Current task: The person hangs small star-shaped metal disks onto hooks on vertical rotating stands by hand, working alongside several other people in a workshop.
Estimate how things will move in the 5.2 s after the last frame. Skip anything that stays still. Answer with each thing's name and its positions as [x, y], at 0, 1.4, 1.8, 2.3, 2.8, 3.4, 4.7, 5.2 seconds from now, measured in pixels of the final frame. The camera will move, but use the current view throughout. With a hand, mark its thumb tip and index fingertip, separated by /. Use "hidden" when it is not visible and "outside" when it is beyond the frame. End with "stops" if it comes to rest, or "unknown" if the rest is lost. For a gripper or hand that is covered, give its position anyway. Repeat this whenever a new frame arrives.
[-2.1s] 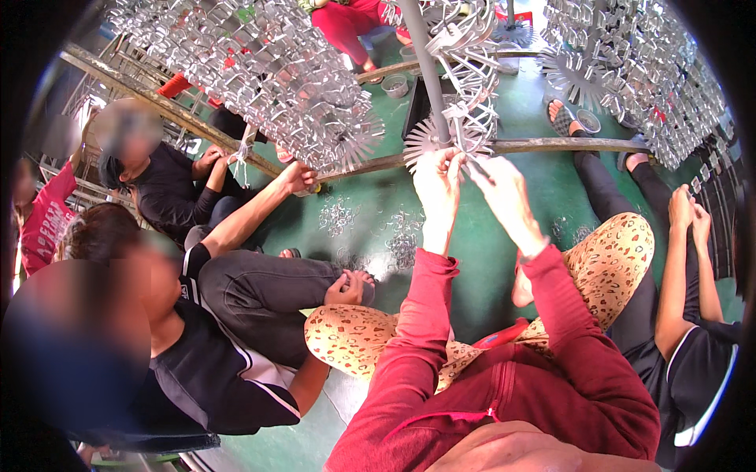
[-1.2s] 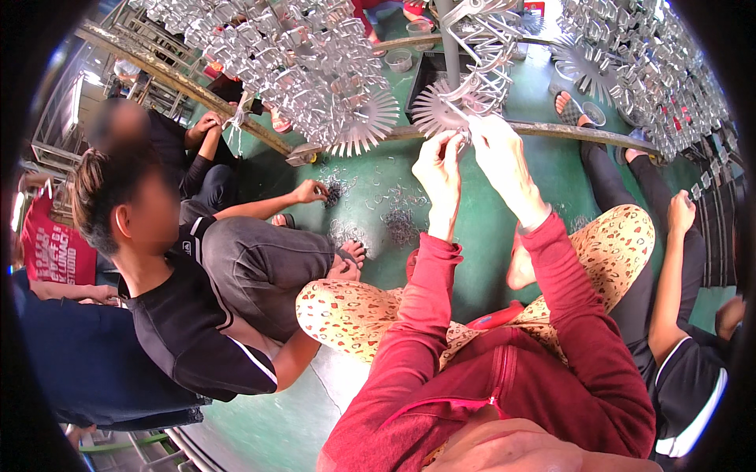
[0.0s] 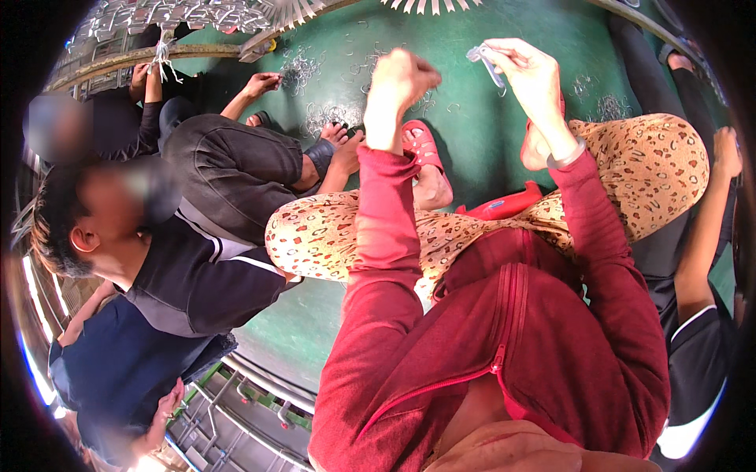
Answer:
curved silver metal bracket: [488, 65] [477, 54] [500, 55] [472, 65] [439, 53] [472, 75] [365, 33] outside
small wire hook: [423, 71] [443, 23] [464, 18] [445, 5] [423, 11] [459, 13] hidden hidden
left hand: [439, 83]/[432, 76] [456, 28]/[452, 25] [468, 35]/[459, 34] [458, 27]/[453, 28] [415, 17]/[413, 17] [462, 24]/[458, 24] outside outside
right hand: [487, 54]/[484, 44] [477, 32]/[473, 19] [493, 39]/[485, 25] outside outside outside unknown

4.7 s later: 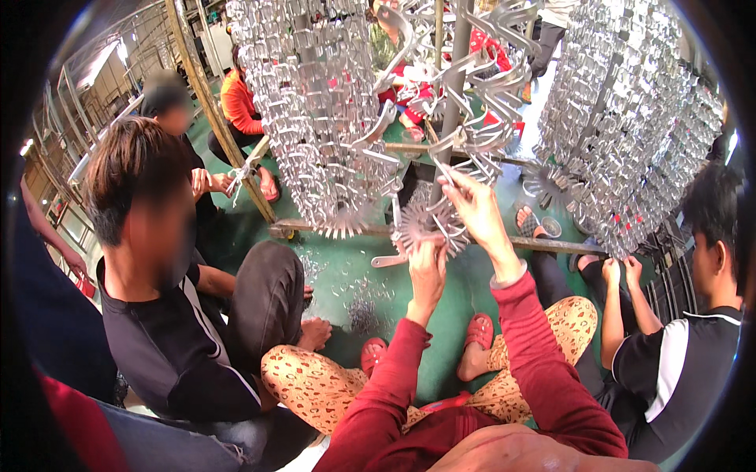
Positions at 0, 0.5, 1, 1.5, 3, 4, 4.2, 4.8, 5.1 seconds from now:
curved silver metal bracket: [395, 260] [403, 217] [406, 246] hidden [448, 235] [463, 248] [463, 247] [469, 250] [472, 253]
left hand: [444, 249]/[440, 243] [441, 225]/[435, 222] [445, 226]/[440, 223] [448, 237]/[443, 230] [453, 257]/[452, 256] [441, 239]/[445, 243] [443, 240]/[447, 244] stops
right hand: [446, 189]/[445, 166] [478, 204]/[482, 191] [442, 256]/[447, 250] [449, 253]/[448, 255] [453, 243]/[458, 244] [457, 237]/[464, 235] [459, 239]/[466, 239] stops

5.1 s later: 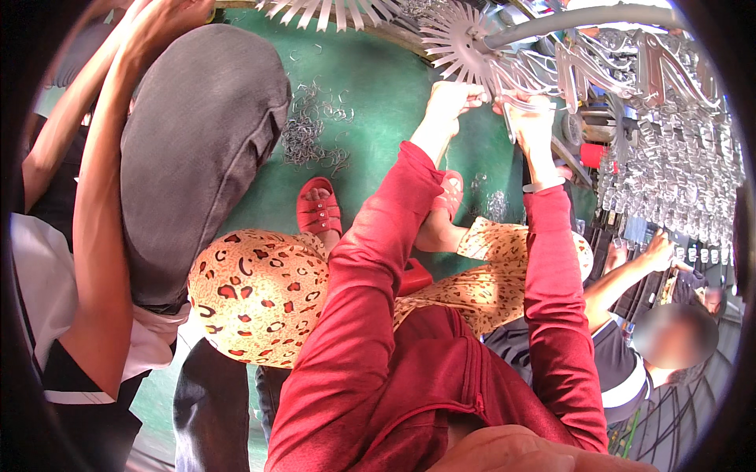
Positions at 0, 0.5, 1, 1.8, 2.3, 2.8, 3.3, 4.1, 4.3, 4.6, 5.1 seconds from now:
gray rack pole with star-shaped disk: [510, 35] [510, 35] [510, 35] [510, 35] [510, 35] [510, 35] [519, 32] [539, 24] [525, 26] [525, 26] [574, 14]
curved silver metal bracket: [508, 118] [503, 116] [503, 112] [485, 102] [480, 97] [487, 102] [503, 95] [487, 70] [490, 73] [496, 77] [485, 77]
left hand: [478, 87]/[483, 88] [480, 91]/[484, 92] [481, 91]/[484, 92] [468, 79]/[470, 86] [451, 96]/[440, 96] [490, 87]/[482, 66] [478, 66]/[466, 55] [459, 59]/[452, 46] [415, 94]/[414, 90] [446, 91]/[447, 86] [548, 31]/[547, 24]
right hand: [500, 100]/[501, 95] [501, 98]/[500, 99] [502, 94]/[497, 98] [497, 105]/[499, 90] [482, 108]/[481, 92] [489, 124]/[493, 106] [502, 118]/[507, 100] [488, 86]/[489, 79] [490, 87]/[491, 81] [494, 94]/[496, 90] [486, 92]/[488, 95]

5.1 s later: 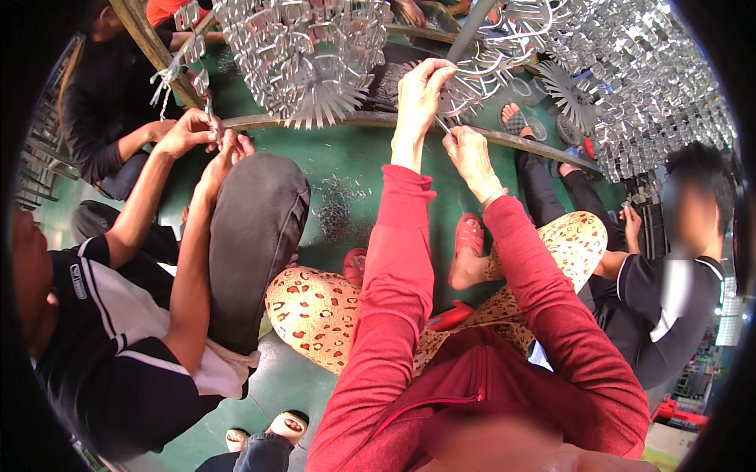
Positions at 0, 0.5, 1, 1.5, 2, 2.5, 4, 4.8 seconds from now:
gray rack pole with star-shaped disk: [458, 47] [456, 44] [443, 63] stops
curved silver metal bracket: [444, 125] [437, 126] [397, 139] [408, 142] [388, 136] [387, 116] [392, 102] [415, 123]
curved silver metal bracket: hidden hidden [528, 100] [528, 100] [528, 100] [530, 77] [480, 69] [459, 88]
left hand: [451, 71]/[451, 65] [438, 70]/[442, 66] [395, 71]/[402, 75] outside unknown
right hand: [449, 136]/[453, 137] [440, 141]/[445, 141] [427, 158]/[421, 141] [428, 155]/[422, 144] [410, 154]/[403, 141] [396, 140]/[389, 132] [405, 124]/[395, 116] [425, 130]/[417, 110]

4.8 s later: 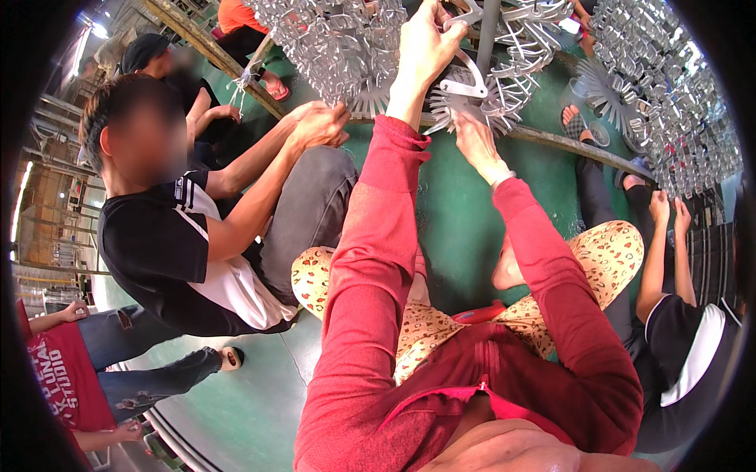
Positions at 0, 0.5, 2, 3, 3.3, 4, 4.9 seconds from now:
curved silver metal bracket: [451, 120] hidden [461, 130] [478, 121] [485, 118] [499, 127] [494, 131]
left hand: [461, 22]/[443, 24] [465, 28]/[451, 32] [465, 137]/[469, 135] [473, 151]/[477, 146] [477, 154]/[477, 141] [415, 215]/[413, 215] [397, 218]/[397, 212]
right hand: [462, 127]/[453, 109] [438, 134]/[469, 116] [475, 147]/[473, 136] [482, 130]/[485, 126] [489, 128]/[491, 125] [502, 138]/[504, 136] [498, 131]/[499, 130]

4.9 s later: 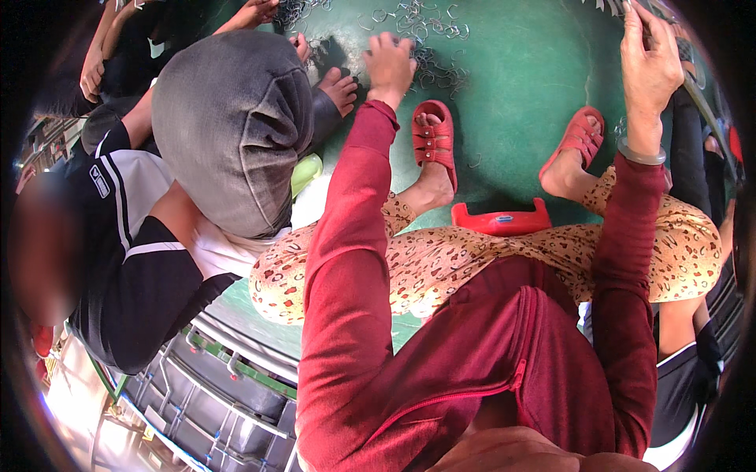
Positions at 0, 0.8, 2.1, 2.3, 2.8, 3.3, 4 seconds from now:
curved silver metal bracket: [628, 5] outside outside outside [636, 2] outside [615, 8]
small wire hook: hidden hidden [441, 31] [562, 41] [579, 24] [599, 4] [613, 36]
left hand: [414, 61]/[414, 53] [423, 81]/[422, 77] [450, 27]/[446, 21] [559, 35]/[562, 28] [593, 8]/outside [597, 13]/[602, 7] [611, 38]/[616, 43]
right hand: [637, 11]/[639, 10] outside [626, 11]/[628, 1] [620, 21]/[622, 12] [610, 32]/[611, 12] [626, 32]/[621, 10] [620, 38]/[629, 32]

